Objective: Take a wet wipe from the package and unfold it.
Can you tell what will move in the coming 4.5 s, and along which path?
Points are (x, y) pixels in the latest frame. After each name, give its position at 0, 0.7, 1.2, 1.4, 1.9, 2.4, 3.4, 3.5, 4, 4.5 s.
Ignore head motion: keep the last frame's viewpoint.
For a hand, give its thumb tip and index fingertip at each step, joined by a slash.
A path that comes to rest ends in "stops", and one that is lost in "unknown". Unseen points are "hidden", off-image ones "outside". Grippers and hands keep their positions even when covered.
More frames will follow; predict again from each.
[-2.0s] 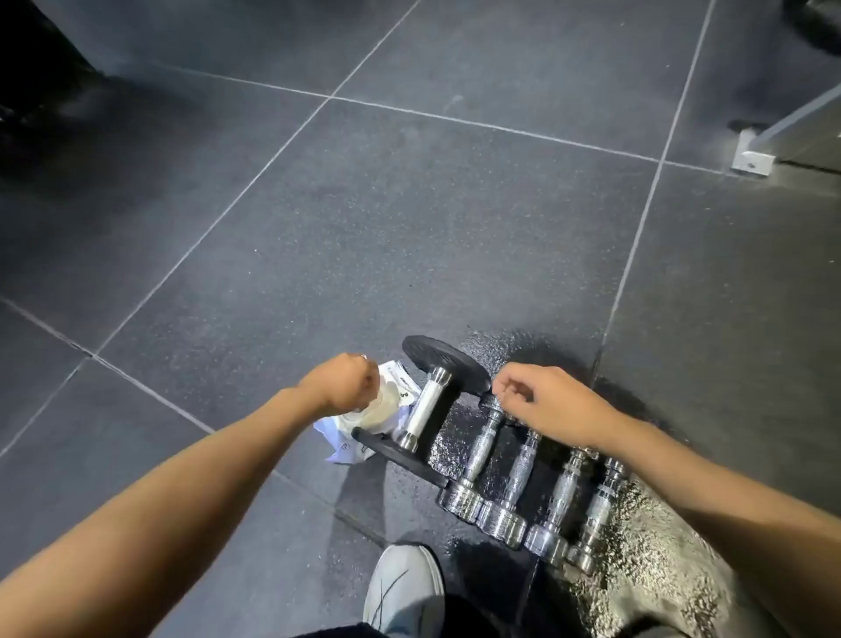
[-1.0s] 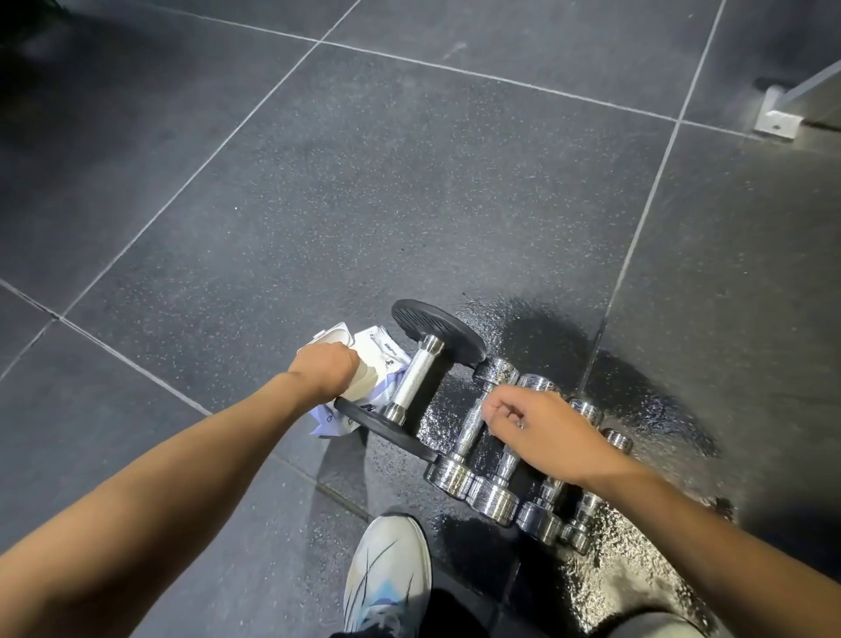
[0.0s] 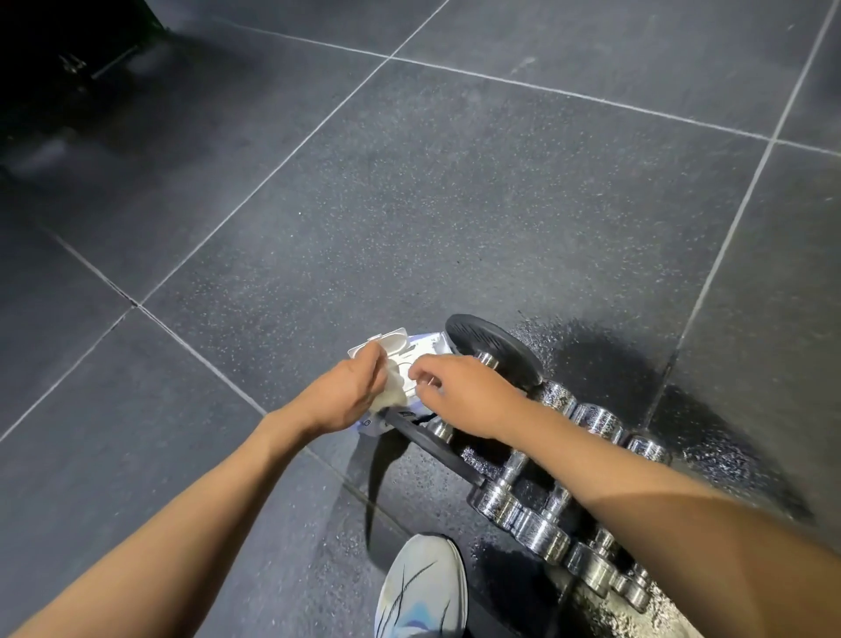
white wet wipe: (390, 389) (393, 379) (400, 364) (406, 359) (411, 351) (437, 339) (474, 327) (464, 348) (471, 352) (473, 386)
left hand: (388, 368)/(375, 373) (399, 388)/(392, 384) (401, 386)/(380, 397) (401, 387)/(384, 397) (394, 385)/(396, 377) (419, 317)/(410, 325) (456, 306)/(468, 314) (465, 310)/(476, 314) (416, 317)/(417, 309) (433, 340)/(443, 335)
right hand: (420, 384)/(411, 379) (401, 371)/(404, 377) (416, 342)/(423, 348) (423, 333)/(428, 340) (431, 323)/(435, 329) (457, 302)/(472, 312) (481, 315)/(501, 303) (460, 332)/(476, 330) (531, 341)/(520, 336) (529, 383)/(516, 402)

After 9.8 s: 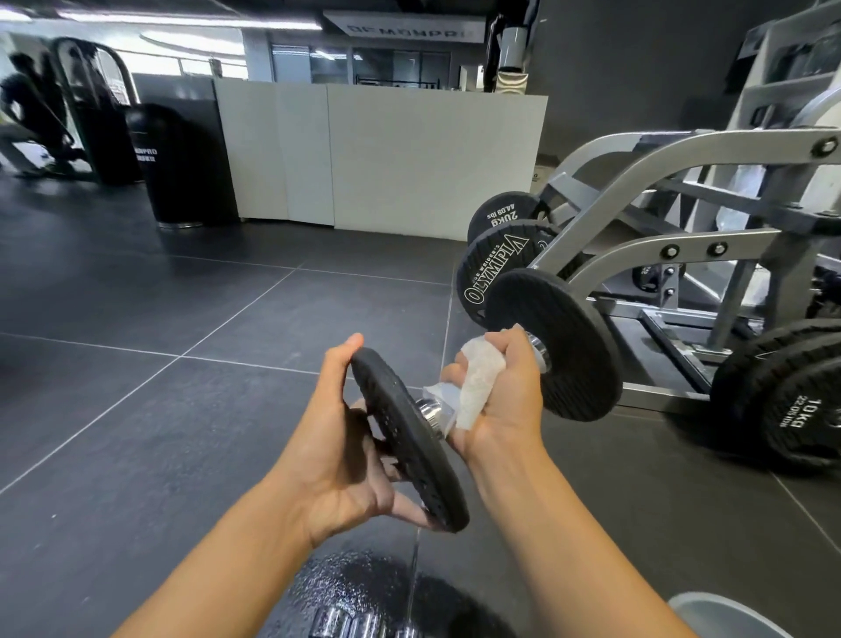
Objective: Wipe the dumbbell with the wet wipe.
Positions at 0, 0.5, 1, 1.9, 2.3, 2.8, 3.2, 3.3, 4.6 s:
white wet wipe: (474, 381) (469, 382) (462, 385) (455, 383) (456, 393) (453, 396) (456, 395) (450, 399) (436, 402)
dumbbell with black plates and chrome handle: (482, 387) (479, 388) (474, 390) (462, 386) (463, 397) (461, 402) (467, 401) (461, 405) (453, 407)
left hand: (381, 338)/(448, 405) (354, 326)/(431, 404) (325, 320)/(385, 377) (424, 390)/(397, 347) (365, 353)/(411, 415) (349, 345)/(400, 393) (371, 365)/(353, 307) (321, 324)/(340, 349) (351, 334)/(411, 402)
right hand: (476, 331)/(496, 364) (475, 335)/(490, 363) (465, 340)/(476, 363) (456, 339)/(469, 360) (457, 349)/(473, 373) (452, 360)/(463, 379) (453, 360)/(464, 378) (450, 364)/(462, 381) (445, 363)/(439, 378)

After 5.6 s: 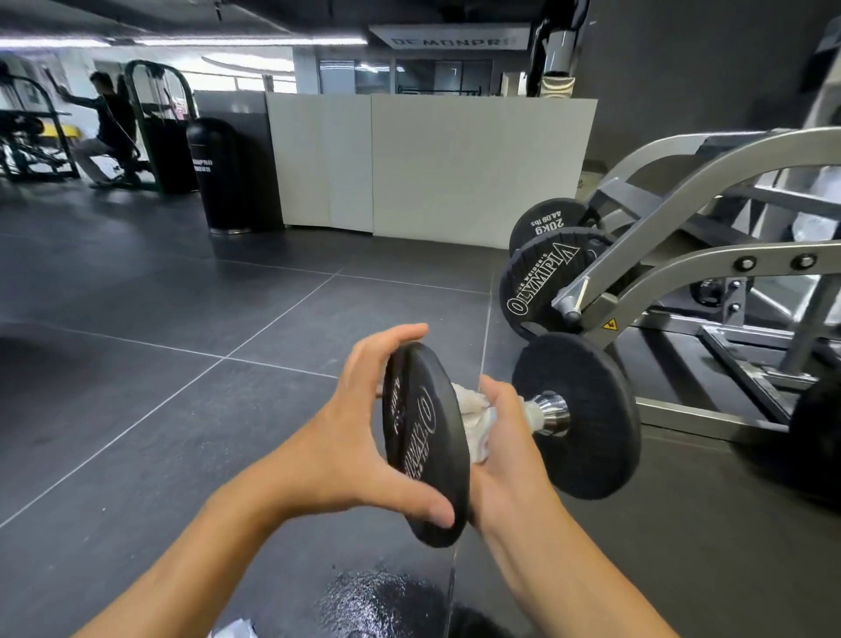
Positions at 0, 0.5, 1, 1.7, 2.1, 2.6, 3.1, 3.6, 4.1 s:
white wet wipe: (478, 418) (453, 424) (443, 432) (452, 421) (464, 418) (478, 411) (468, 419) (459, 420) (464, 429)
dumbbell with black plates and chrome handle: (501, 426) (483, 419) (463, 422) (458, 423) (472, 422) (483, 420) (473, 425) (469, 424) (461, 445)
left hand: (459, 515)/(433, 338) (416, 370)/(430, 386) (353, 350)/(438, 423) (362, 363)/(426, 433) (304, 330)/(360, 353) (424, 422)/(386, 326) (418, 403)/(410, 367) (368, 371)/(415, 423) (354, 414)/(404, 443)
right hand: (471, 378)/(444, 386) (459, 373)/(454, 393) (433, 393)/(406, 418) (464, 371)/(424, 392) (482, 369)/(453, 376) (492, 367)/(444, 372) (490, 369)/(462, 372) (483, 368)/(456, 373) (481, 377)/(456, 387)

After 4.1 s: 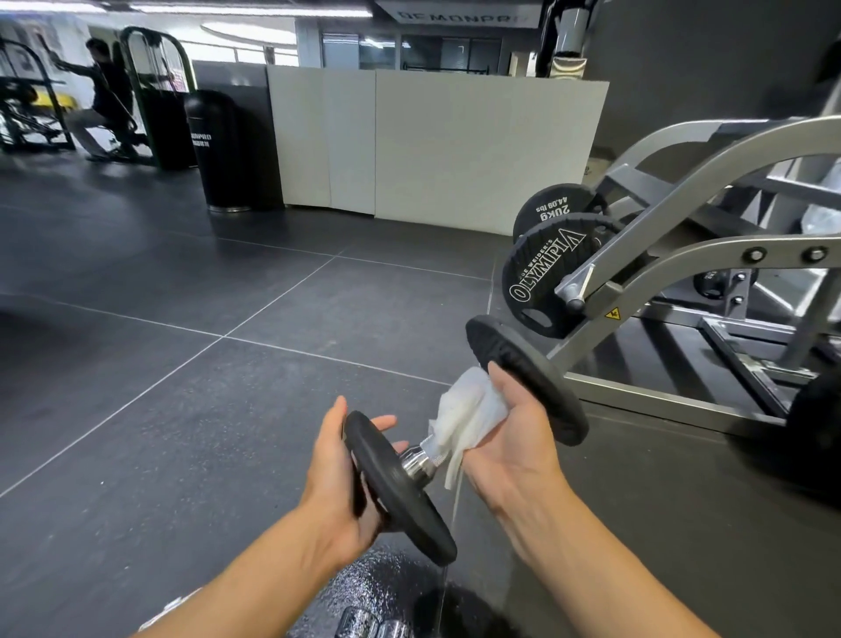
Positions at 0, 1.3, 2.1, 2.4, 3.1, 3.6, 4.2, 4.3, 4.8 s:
white wet wipe: (467, 413) (460, 439) (471, 406) (472, 404) (469, 408) (474, 405) (481, 410) (476, 403) (479, 425)
dumbbell with black plates and chrome handle: (463, 429) (466, 443) (478, 416) (484, 408) (479, 411) (476, 415) (476, 421) (469, 421) (479, 434)
left hand: (355, 395)/(405, 426) (357, 343)/(371, 371) (344, 339)/(373, 372) (376, 362)/(447, 423) (384, 369)/(452, 438) (360, 347)/(404, 395) (349, 347)/(387, 372) (360, 364)/(418, 406) (377, 325)/(367, 325)
right hand: (486, 361)/(459, 370) (460, 394)/(449, 411) (467, 365)/(449, 380) (476, 364)/(457, 384) (476, 370)/(460, 373) (488, 370)/(477, 371) (498, 361)/(497, 369) (495, 355)/(487, 358) (494, 371)/(476, 390)

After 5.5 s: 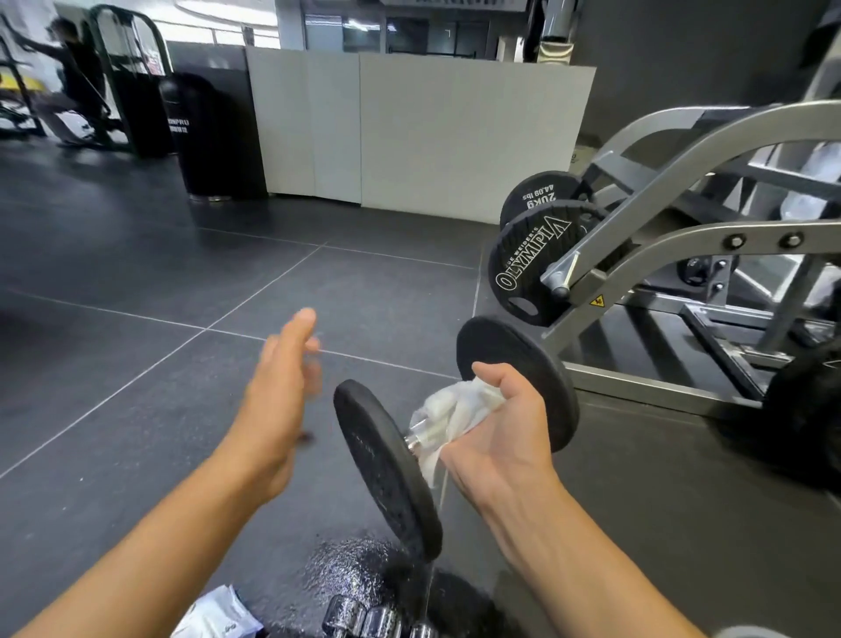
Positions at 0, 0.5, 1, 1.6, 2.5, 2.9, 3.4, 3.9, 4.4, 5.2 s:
white wet wipe: (453, 414) (456, 392) (448, 406) (454, 392) (467, 367) (432, 382) (430, 388) (461, 391) (477, 387) (475, 375)
dumbbell with black plates and chrome handle: (453, 422) (455, 410) (445, 413) (467, 399) (479, 376) (442, 384) (455, 383) (476, 383) (490, 378) (484, 365)
left hand: (312, 319)/(326, 352) (465, 497)/(422, 375) (347, 357)/(377, 385) (358, 324)/(414, 394) (377, 313)/(396, 334) (399, 425)/(398, 419) (389, 451)/(414, 449) (416, 444)/(420, 427) (445, 439)/(391, 348) (417, 433)/(402, 365)
right hand: (463, 371)/(456, 390) (471, 353)/(453, 368) (459, 358)/(466, 379) (465, 348)/(432, 364) (462, 349)/(439, 343) (416, 390)/(407, 370) (410, 374)/(409, 357) (461, 316)/(478, 382) (467, 338)/(496, 370) (477, 297)/(496, 324)

